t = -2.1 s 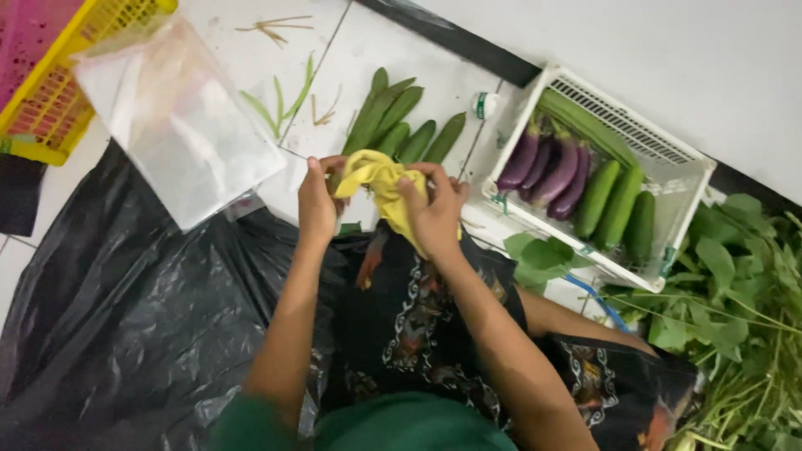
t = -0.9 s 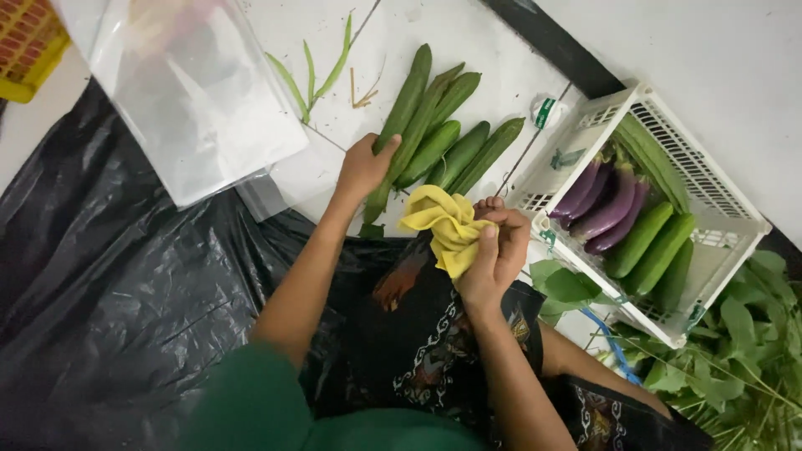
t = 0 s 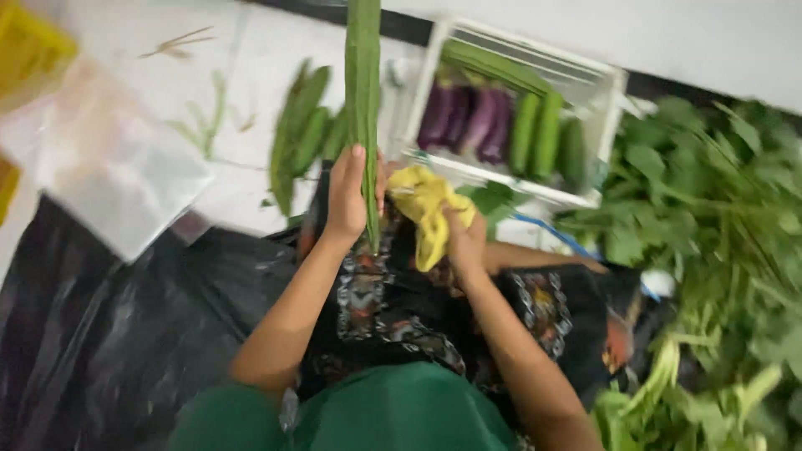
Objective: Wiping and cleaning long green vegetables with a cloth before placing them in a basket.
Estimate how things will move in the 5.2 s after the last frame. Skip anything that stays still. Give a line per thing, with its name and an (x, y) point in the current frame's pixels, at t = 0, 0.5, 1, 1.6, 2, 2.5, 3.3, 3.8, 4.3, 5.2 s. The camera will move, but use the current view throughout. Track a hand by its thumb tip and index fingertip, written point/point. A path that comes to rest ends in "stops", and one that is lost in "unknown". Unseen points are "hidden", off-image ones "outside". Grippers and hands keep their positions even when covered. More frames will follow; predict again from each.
yellow cloth: (430, 209) (511, 231) (580, 204) (553, 205) (592, 206) (599, 230) (621, 237) (569, 228) (556, 232) (596, 232)
long green ridge gourd: (362, 94) (536, 173) (547, 218) (538, 200) (545, 194) (569, 222) (605, 249) (570, 234) (567, 235) (574, 240)
left hand: (352, 146)/(383, 158) (502, 209)/(506, 210) (540, 235)/(538, 215) (516, 210)/(518, 197) (535, 219)/(528, 215) (552, 248)/(534, 232) (544, 268)/(533, 246) (539, 255)/(530, 237) (531, 255)/(520, 238) (524, 258)/(519, 253)
right hand: (442, 208)/(446, 208) (485, 257)/(495, 255) (575, 218)/(598, 199) (548, 221)/(574, 215) (606, 226)/(595, 217) (652, 237)/(632, 216) (698, 229)/(650, 210) (569, 221)/(565, 219) (556, 224)/(551, 224) (619, 219)/(605, 217)

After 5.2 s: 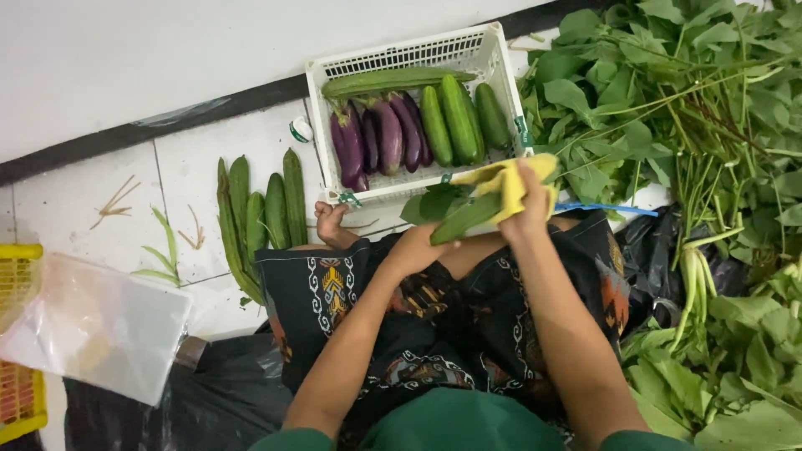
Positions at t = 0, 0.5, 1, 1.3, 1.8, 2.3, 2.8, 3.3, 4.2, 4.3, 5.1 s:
yellow cloth: (513, 184) (453, 215) (562, 177) (498, 199) (523, 185) (521, 187) (457, 218) (565, 184) (472, 216) (491, 206) (521, 193)
long green ridge gourd: (489, 204) (516, 194) (510, 200) (508, 199) (516, 203) (494, 206) (514, 186) (517, 212) (503, 196) (506, 191) (495, 199)
left hand: (449, 242)/(450, 238) (432, 234)/(427, 242) (438, 236)/(424, 252) (434, 234)/(428, 246) (443, 238)/(433, 256) (430, 240)/(418, 252) (441, 246)/(441, 247) (449, 249)/(441, 266) (444, 244)/(438, 273) (452, 251)/(455, 263) (458, 247)/(452, 234)
right hand: (522, 164)/(517, 165) (446, 207)/(449, 210) (586, 154)/(576, 150) (495, 193)/(493, 190) (549, 163)/(538, 159) (537, 168)/(521, 168) (456, 195)/(454, 199) (591, 162)/(576, 158) (476, 235)/(466, 211) (486, 197)/(479, 189) (485, 177)/(481, 181)

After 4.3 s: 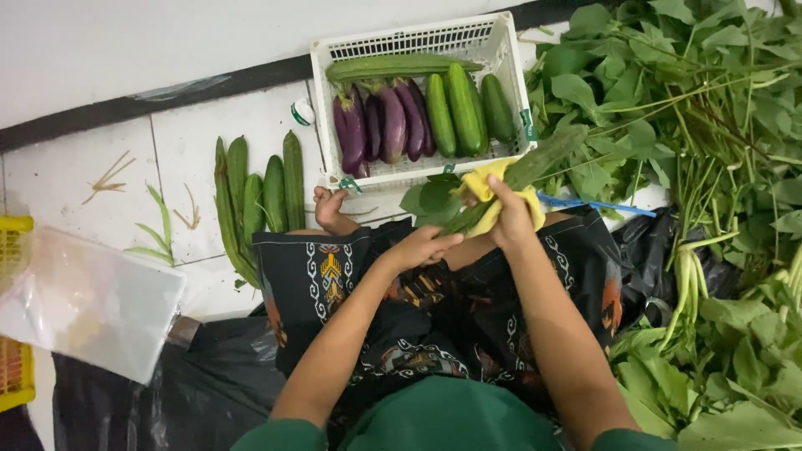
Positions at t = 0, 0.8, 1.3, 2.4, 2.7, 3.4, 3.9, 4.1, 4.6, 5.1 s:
yellow cloth: (497, 194) (529, 182) (483, 203) (431, 198) (438, 213) (452, 212) (469, 204) (456, 206) (529, 186) (511, 191)
long green ridge gourd: (514, 179) (502, 187) (456, 172) (434, 166) (468, 191) (466, 201) (476, 200) (476, 195) (545, 181) (537, 184)
left hand: (455, 238)/(457, 250) (462, 234)/(455, 221) (445, 215)/(447, 208) (440, 212)/(436, 193) (448, 221)/(448, 199) (461, 240)/(464, 215) (458, 243)/(460, 228) (461, 237)/(453, 238) (435, 218)/(446, 207) (457, 230)/(448, 226)
right hand: (493, 185)/(486, 176) (495, 163)/(489, 167) (426, 213)/(442, 187) (418, 214)/(450, 183) (444, 200)/(463, 187) (448, 197)/(465, 186) (466, 192)/(485, 181) (452, 191)/(471, 184) (563, 157)/(553, 154) (529, 162)/(526, 162)

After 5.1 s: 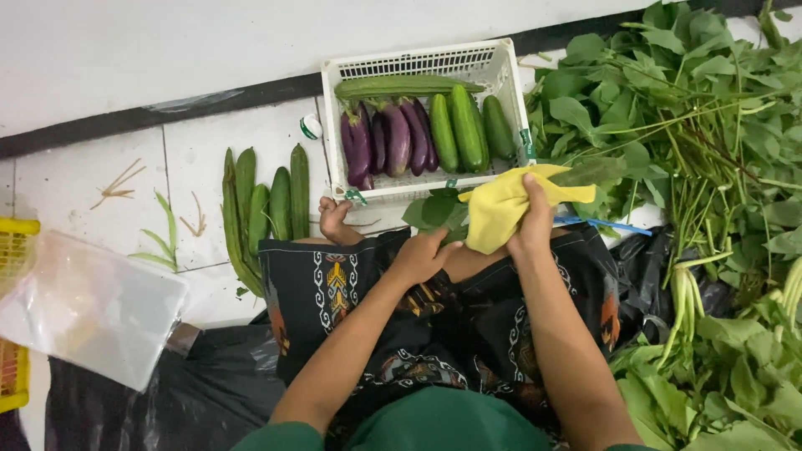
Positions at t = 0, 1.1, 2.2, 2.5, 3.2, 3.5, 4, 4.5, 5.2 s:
yellow cloth: (509, 204) (539, 197) (534, 201) (481, 218) (505, 208) (426, 226) (448, 238) (427, 277) (407, 285)
long green ridge gourd: (533, 198) (527, 212) (521, 217) (490, 219) (505, 217) (487, 193) (492, 174) (358, 201) (363, 196)
left hand: (457, 241)/(447, 237) (453, 251)/(443, 241) (459, 253)/(441, 249) (446, 252)/(428, 255) (442, 257)/(436, 249) (431, 251)/(423, 250) (399, 211)/(404, 202) (330, 169)/(342, 182) (349, 181)/(359, 190)
right hand: (526, 177)/(522, 178) (572, 170)/(562, 166) (559, 173)/(556, 170) (487, 198)/(491, 194) (526, 181)/(522, 180) (419, 223)/(443, 207) (440, 218)/(463, 201) (413, 270)/(417, 267) (370, 258)/(379, 250)

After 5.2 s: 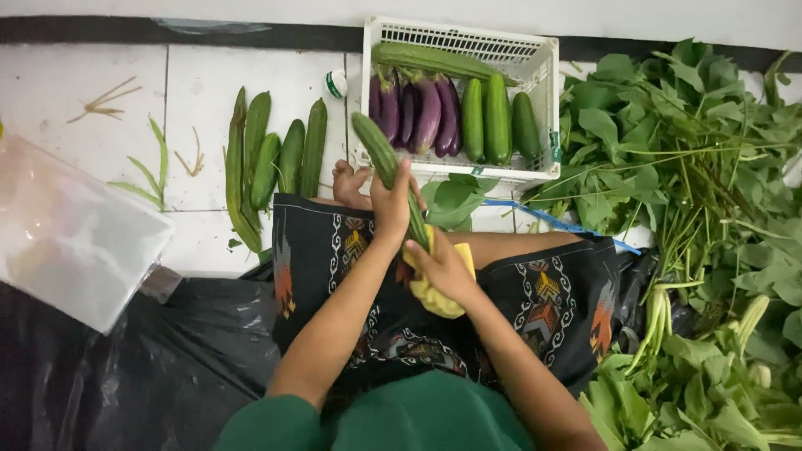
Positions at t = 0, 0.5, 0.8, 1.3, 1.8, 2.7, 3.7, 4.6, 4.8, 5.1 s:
yellow cloth: (441, 278) (467, 292) (500, 281) (515, 237) (491, 157) (471, 139) (307, 159) (314, 143) (313, 143) (320, 150)
long green ridge gourd: (392, 178) (399, 183) (447, 194) (422, 117) (450, 90) (456, 76) stops
left hand: (401, 161)/(404, 172) (367, 153)/(370, 163) (387, 163)/(372, 156) (383, 105)/(345, 124) (429, 53)/(395, 63) (462, 136)/(463, 114) (209, 202)/(215, 199) (252, 167)/(239, 165) (229, 174)/(239, 177) (239, 185)/(242, 174)
right hand: (409, 245)/(414, 238) (478, 255)/(468, 257) (551, 241)/(537, 249) (545, 179)/(537, 187) (486, 103)/(505, 80) (489, 112)/(473, 92) (232, 190)/(236, 189) (276, 157)/(275, 165) (286, 154)/(284, 159) (326, 152)/(321, 153)

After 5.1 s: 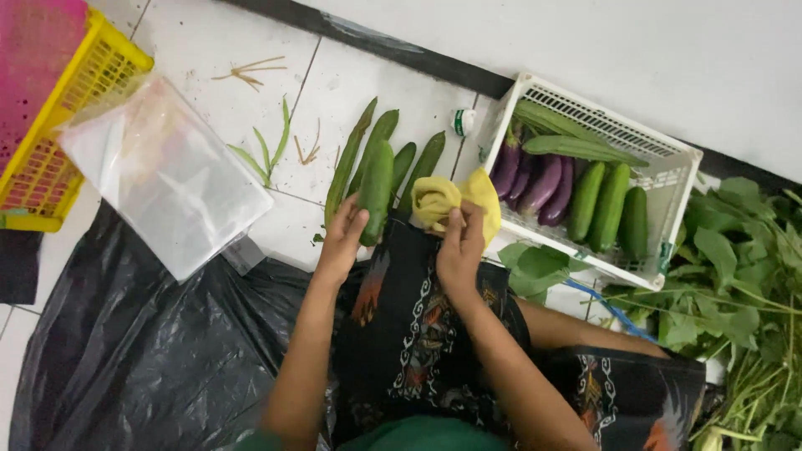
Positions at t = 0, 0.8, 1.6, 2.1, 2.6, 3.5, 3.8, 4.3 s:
yellow cloth: (456, 204) (628, 333) (585, 303) (597, 314) (604, 310) (594, 311) (693, 317) (616, 302)
green cucumber: (375, 192) (566, 235) (526, 236) (524, 230) (535, 253) (547, 266) (549, 264) (540, 247)
left hand: (366, 209)/(363, 192) (599, 247)/(578, 220) (559, 252)/(532, 223) (562, 241)/(533, 216) (565, 288)/(556, 256) (572, 278)/(579, 272) (567, 260)/(575, 256) (569, 255)/(549, 226)
right hand: (463, 209)/(454, 206) (685, 357)/(678, 354) (573, 313)/(575, 297) (613, 337)/(625, 337) (598, 324)/(617, 338) (627, 321)/(636, 306) (691, 352)/(696, 353) (619, 310)/(626, 299)

